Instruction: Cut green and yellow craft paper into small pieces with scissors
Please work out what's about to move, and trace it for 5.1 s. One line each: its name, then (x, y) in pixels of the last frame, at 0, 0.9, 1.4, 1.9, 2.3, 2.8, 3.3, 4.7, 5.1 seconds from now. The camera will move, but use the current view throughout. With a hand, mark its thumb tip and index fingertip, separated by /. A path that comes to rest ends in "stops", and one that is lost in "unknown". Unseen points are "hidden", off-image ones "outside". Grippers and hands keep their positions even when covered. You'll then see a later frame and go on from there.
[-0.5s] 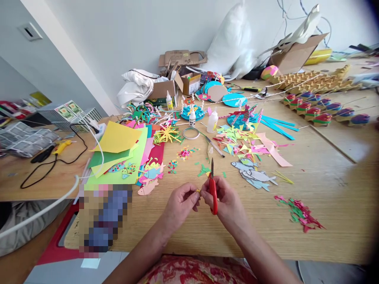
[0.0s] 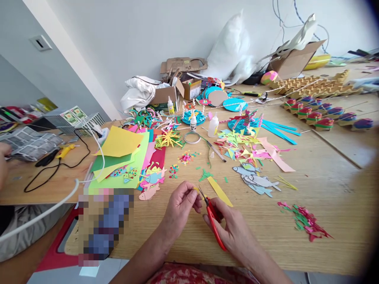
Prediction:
red-handled scissors: (211, 215) (213, 218) (213, 222) (212, 223) (210, 225) (200, 200) (210, 191) (207, 219) (208, 221)
small yellow paper piece: (196, 189) (198, 192) (197, 195) (196, 195) (183, 193) (192, 202) (194, 196) (191, 191) (192, 192)
left hand: (198, 191)/(199, 198) (202, 196)/(202, 204) (199, 196)/(197, 201) (196, 194)/(194, 200) (185, 195)/(183, 196) (193, 205)/(194, 206) (194, 196)/(194, 203) (192, 194)/(192, 199) (190, 193)/(190, 198)
right hand: (205, 212)/(209, 219) (207, 213)/(212, 223) (207, 216)/(214, 229) (206, 217)/(213, 230) (200, 220)/(208, 229) (196, 201)/(198, 202) (196, 196)/(203, 194) (201, 212)/(207, 223) (202, 213)/(208, 226)

